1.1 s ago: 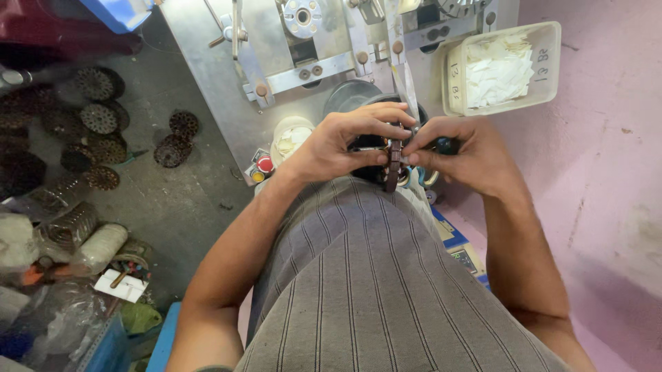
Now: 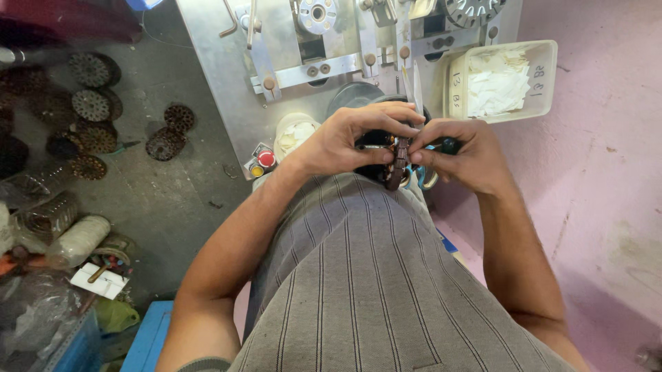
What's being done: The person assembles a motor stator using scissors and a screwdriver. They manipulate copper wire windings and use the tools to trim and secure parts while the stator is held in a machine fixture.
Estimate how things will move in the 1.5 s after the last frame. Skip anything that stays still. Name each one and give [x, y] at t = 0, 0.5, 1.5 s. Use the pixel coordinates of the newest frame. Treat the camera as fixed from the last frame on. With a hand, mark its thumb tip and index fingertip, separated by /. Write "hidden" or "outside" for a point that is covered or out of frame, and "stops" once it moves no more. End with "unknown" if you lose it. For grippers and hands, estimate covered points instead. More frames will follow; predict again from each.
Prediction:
motor stator with copper windings: [398, 161] [399, 162] [397, 141]
green-handled screwdriver: [448, 146] [444, 139] [436, 165]
left hand: [391, 161]/[408, 135] [392, 167]/[413, 136] [396, 177]/[386, 152]

